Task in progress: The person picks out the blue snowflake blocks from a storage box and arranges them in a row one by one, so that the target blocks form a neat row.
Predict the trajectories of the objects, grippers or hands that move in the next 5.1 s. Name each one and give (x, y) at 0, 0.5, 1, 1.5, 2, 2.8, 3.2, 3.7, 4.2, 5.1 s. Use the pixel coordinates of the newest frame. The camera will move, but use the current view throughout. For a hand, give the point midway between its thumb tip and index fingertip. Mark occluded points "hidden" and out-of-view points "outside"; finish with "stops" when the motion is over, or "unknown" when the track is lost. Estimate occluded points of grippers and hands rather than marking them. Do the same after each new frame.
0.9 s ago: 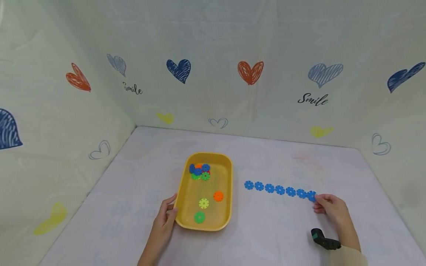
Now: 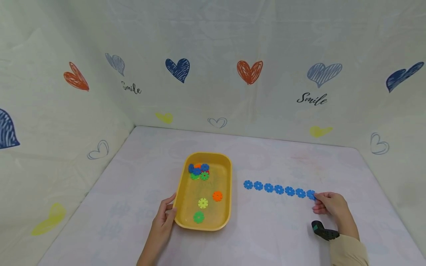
blue snowflake block: (204, 167) (204, 167) (204, 167) (204, 167) (204, 167) (204, 167) (204, 167) (204, 168) (200, 176) (195, 184)
right hand: (317, 198) (317, 198) (317, 199) (317, 198) (295, 183) (220, 163) (205, 165) (202, 166) (197, 177) (195, 187)

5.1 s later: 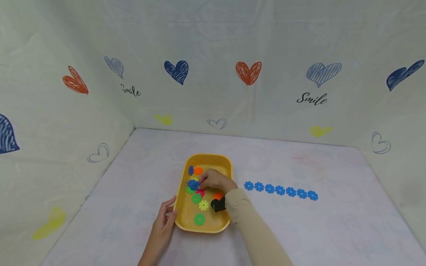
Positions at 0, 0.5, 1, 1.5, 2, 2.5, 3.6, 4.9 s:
blue snowflake block: (196, 185) (196, 185) (208, 177) (247, 184) (291, 190) (322, 197) stops
right hand: (196, 189) (197, 188) (209, 178) (249, 185) (294, 191) (328, 200) stops

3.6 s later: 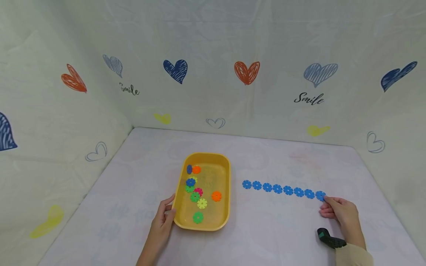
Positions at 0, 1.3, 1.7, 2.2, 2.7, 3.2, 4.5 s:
right hand: (327, 201) (327, 200) (313, 189) (271, 174) (227, 168) (198, 176) (188, 183)

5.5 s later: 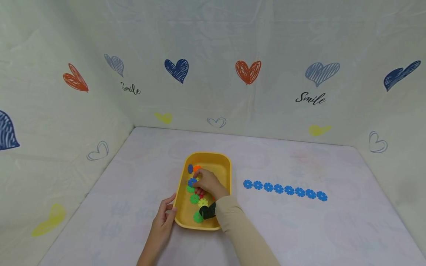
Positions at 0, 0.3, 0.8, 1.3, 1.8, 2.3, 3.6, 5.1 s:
blue snowflake block: (192, 183) (193, 182) (192, 180) (202, 174) (229, 175) (266, 181) (332, 198) (333, 197)
right hand: (189, 185) (190, 184) (191, 182) (202, 176) (231, 177) (270, 183) (339, 201) (339, 203)

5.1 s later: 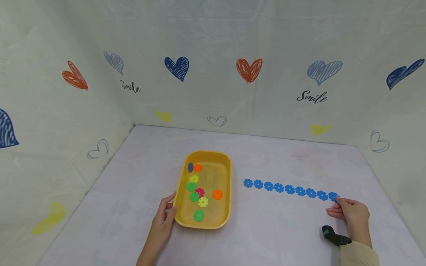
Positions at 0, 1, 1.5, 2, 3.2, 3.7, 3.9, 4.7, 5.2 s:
right hand: (340, 202) (341, 202) (329, 193) (292, 179) (196, 168) (188, 171) stops

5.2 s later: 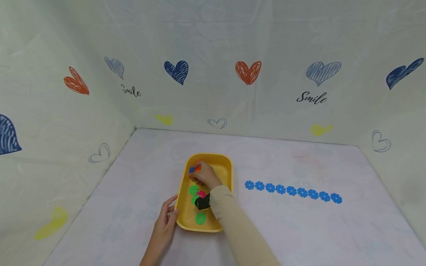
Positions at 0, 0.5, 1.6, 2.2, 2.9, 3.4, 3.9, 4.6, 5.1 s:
blue snowflake block: (192, 170) (192, 171) (202, 185) (235, 186) (288, 182) (328, 188) (346, 197) (349, 200) (350, 200)
right hand: (188, 174) (189, 175) (203, 186) (237, 187) (292, 184) (333, 191) (353, 199) (357, 202) (355, 207)

